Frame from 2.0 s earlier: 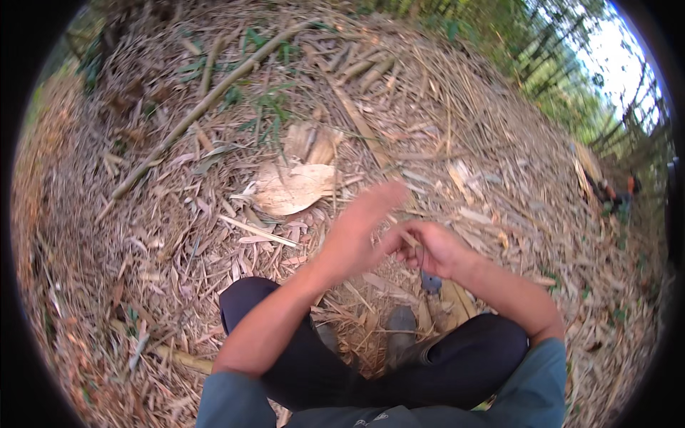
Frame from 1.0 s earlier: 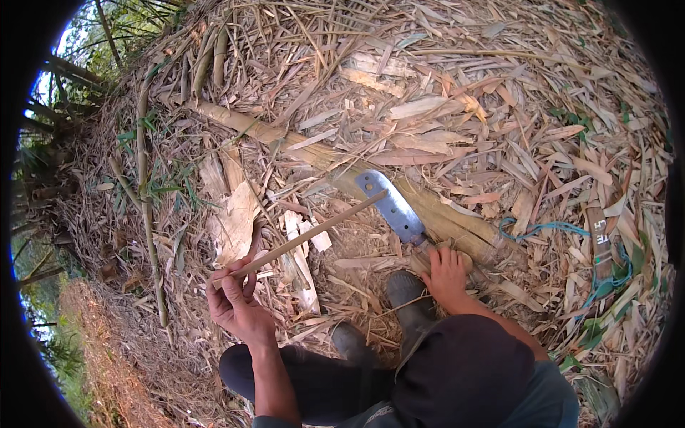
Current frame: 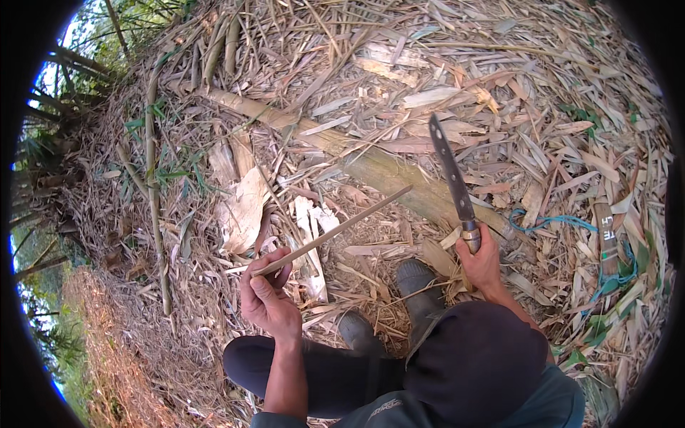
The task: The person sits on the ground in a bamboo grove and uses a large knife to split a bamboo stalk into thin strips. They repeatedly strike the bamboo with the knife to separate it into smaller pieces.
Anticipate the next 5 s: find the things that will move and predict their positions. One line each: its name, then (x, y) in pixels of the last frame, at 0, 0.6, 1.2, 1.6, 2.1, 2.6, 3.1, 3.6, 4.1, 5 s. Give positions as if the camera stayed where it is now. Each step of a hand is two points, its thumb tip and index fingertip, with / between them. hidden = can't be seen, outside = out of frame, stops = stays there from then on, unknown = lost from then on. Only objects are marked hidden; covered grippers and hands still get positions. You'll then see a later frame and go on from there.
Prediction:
large knife with wooden handle: (460, 198) (401, 216) (402, 216) (390, 224) (383, 214) (430, 197) (416, 216) (372, 230) (405, 209) (405, 217)
thin bamboo strip: (332, 232) (367, 245) (383, 255) (378, 250) (357, 227) (358, 213) (357, 209) (363, 220) (358, 215) (353, 210)
left hand: (252, 278)/(263, 258) (299, 317)/(306, 298) (356, 330)/(356, 325) (341, 344)/(331, 315) (289, 288)/(294, 264) (293, 255)/(297, 233) (285, 244)/(292, 228) (302, 272)/(296, 249) (289, 260)/(287, 242) (260, 252)/(270, 242)
right hand: (461, 242)/(468, 231) (435, 245)/(440, 231) (433, 242)/(440, 229) (428, 251)/(436, 234) (425, 244)/(429, 232) (442, 226)/(448, 216) (428, 242)/(431, 228) (426, 262)/(424, 239) (440, 241)/(443, 227) (423, 248)/(427, 235)

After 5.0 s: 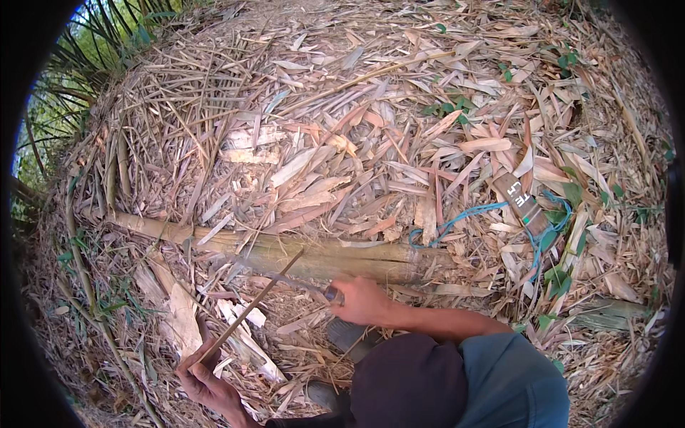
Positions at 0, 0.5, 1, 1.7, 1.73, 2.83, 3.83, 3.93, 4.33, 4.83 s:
large knife with wooden handle: (310, 287) (315, 282) (330, 268) (339, 264) (340, 265) (314, 290) (335, 260) (329, 269) (322, 278) (325, 275)
thin bamboo strip: (252, 306) (254, 307) (246, 316) (241, 318) (242, 319) (263, 342) (270, 314) (267, 319) (247, 331) (242, 328)
left hand: (192, 364)/(199, 353) (200, 367)/(205, 354) (203, 370)/(205, 358) (192, 365)/(199, 349) (194, 368)/(201, 351) (252, 387)/(251, 389) (237, 381)/(241, 380) (239, 381)/(243, 380) (223, 373)/(225, 368) (215, 365)/(214, 361)
right hand: (337, 307)/(337, 295) (349, 297)/(352, 285) (353, 292)/(356, 280) (363, 287)/(366, 273) (363, 286)/(366, 272) (354, 302)/(355, 288) (354, 282)/(359, 268) (357, 291)/(360, 274) (354, 302)/(357, 288) (358, 292)/(362, 277)

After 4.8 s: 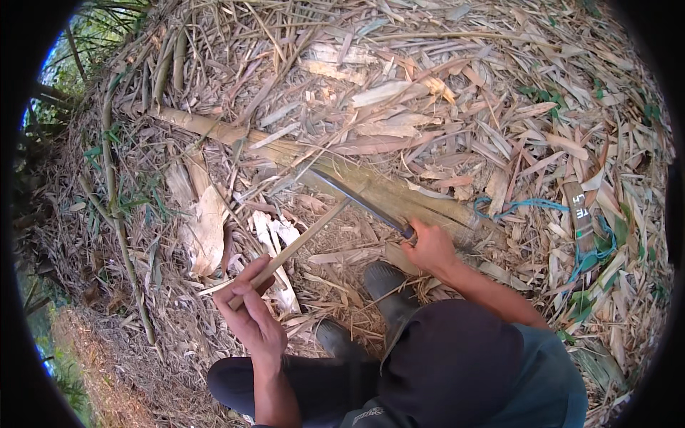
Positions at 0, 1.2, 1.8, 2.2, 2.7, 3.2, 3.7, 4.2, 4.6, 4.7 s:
large knife with wooden handle: (380, 215) (395, 189) (395, 189) (395, 190) (395, 190) (396, 192) (394, 195) (398, 192) stops
thin bamboo strip: (291, 249) (247, 241) (247, 240) (241, 267) (288, 294) (310, 273) (364, 239) (343, 238) (349, 262) (350, 264)
left hand: (246, 289)/(246, 283) (196, 264)/(202, 247) (200, 258)/(203, 245) (182, 272)/(186, 257) (200, 260)/(207, 246) (257, 243)/(271, 233) (377, 264)/(380, 254) (347, 262)/(361, 255) (346, 279)/(366, 276) (346, 280)/(366, 278)
right hand: (409, 243)/(416, 228) (418, 224)/(424, 219) (418, 224)/(424, 220) (416, 225)/(422, 219) (417, 224)/(422, 218) (416, 225)/(422, 218) (413, 229)/(419, 220) (414, 223)/(416, 221) stops

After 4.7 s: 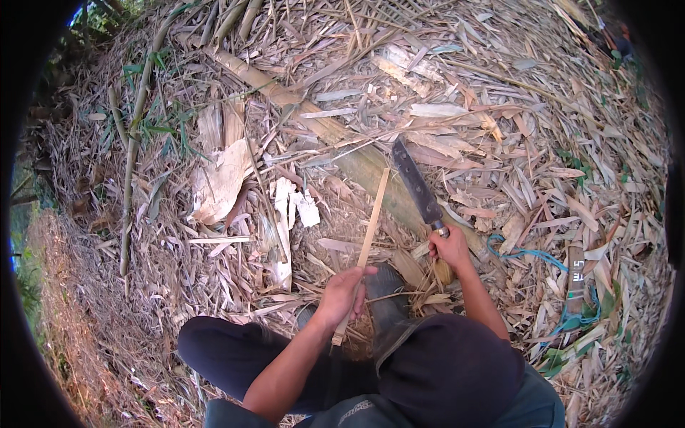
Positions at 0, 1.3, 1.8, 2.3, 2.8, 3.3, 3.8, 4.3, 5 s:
large knife with wooden handle: (426, 203) (403, 218) (395, 225) (412, 213) (356, 210) (254, 96) (260, 74) (270, 69) (263, 79)
thin bamboo strip: (364, 255) (346, 256) (265, 239) (180, 236) (117, 201) (134, 193) (176, 53) (210, 23) (135, 82)
short green bamboo section with pointed end: (230, 19) (230, 19) (230, 19) (230, 19) (230, 19) (230, 19) (230, 19) (234, 12) (167, 78)
left hand: (357, 268)/(374, 273) (341, 262)/(354, 272) (268, 245)/(289, 241) (200, 249)/(212, 243) (162, 253)/(167, 247) (176, 220)/(180, 233) (198, 73)/(198, 84) (226, 42)/(221, 48) (155, 101)/(155, 108)
right hand: (431, 235)/(432, 237) (424, 243)/(433, 237) (424, 242)/(434, 233) (444, 221)/(455, 201) (430, 213)/(443, 193) (319, 116)/(335, 101) (311, 121)/(321, 106) (307, 123)/(317, 108) (308, 113)/(322, 101)

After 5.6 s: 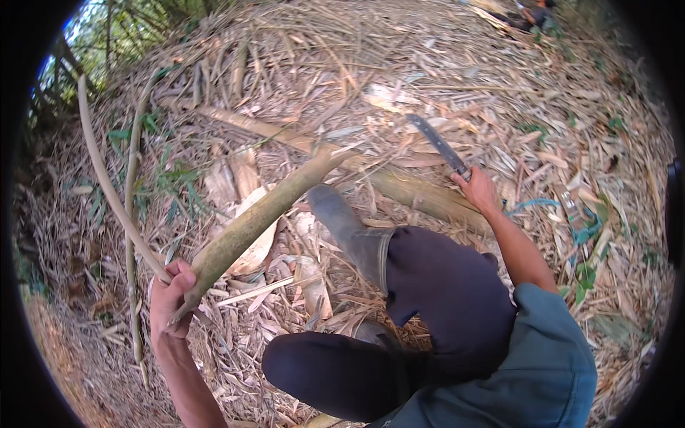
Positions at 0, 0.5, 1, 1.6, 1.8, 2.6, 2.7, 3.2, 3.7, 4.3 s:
large knife with wooden handle: (449, 156) (524, 180) (495, 198) (492, 199) (491, 195) (335, 233) (325, 244) (320, 255) stops
thin bamboo strip: (120, 212) (354, 160) (390, 184) (280, 144) (202, 122) (154, 298) (151, 312) (161, 299) (139, 315) (134, 309)
short green bamboo section with pointed end: (257, 219) (398, 189) (380, 204) (328, 152) (288, 148) (218, 236) (212, 248) (206, 245) (172, 277) (161, 277)
wide cracked bamboo slab: (433, 200) (433, 200) (433, 200) (433, 200) (433, 200) (433, 200) (433, 200) (433, 200) (433, 200) (366, 71)
left hand: (194, 274)/(190, 276) (331, 199)/(317, 197) (376, 221)/(369, 205) (320, 191)/(312, 186) (282, 180)/(272, 181) (181, 264)/(192, 267) (176, 273)/(185, 273) (187, 257)/(195, 263) (177, 271)/(175, 270) (174, 264)/(175, 265)
right hand: (452, 176)/(471, 175) (516, 186)/(516, 199) (491, 211)/(498, 223) (486, 225)/(509, 205) (478, 227)/(502, 203) (376, 251)/(375, 234) (364, 250)/(362, 232) (450, 228)/(454, 193) (465, 214)/(464, 182) (362, 55)/(352, 50)

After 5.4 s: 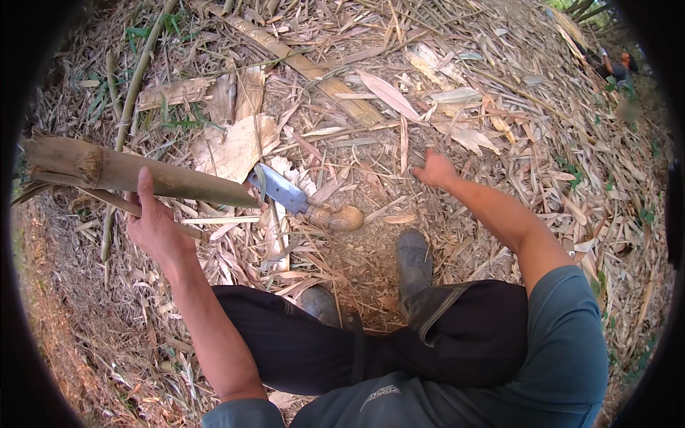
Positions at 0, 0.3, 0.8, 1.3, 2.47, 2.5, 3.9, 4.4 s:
thin bamboo strip: (118, 202) (115, 207) (119, 200) (129, 199) (134, 211) (135, 211) (135, 211) (144, 210)
short green bamboo section with pointed end: (139, 174) (138, 179) (145, 175) (152, 172) (167, 184) (168, 183) (171, 186) (177, 186)
left hand: (141, 169)/(148, 173) (141, 174)/(144, 175) (150, 172)/(151, 172) (157, 168)/(163, 174) (155, 178)/(162, 191) (156, 179)/(163, 193) (158, 185)/(164, 201) (173, 183)/(175, 187)
right hand: (414, 168)/(431, 159) (415, 161)/(428, 166) (430, 149)/(442, 152) (379, 189)/(369, 171) (452, 237)/(448, 225) (459, 243)/(457, 232) (367, 238)/(380, 210) (362, 276)/(360, 249)

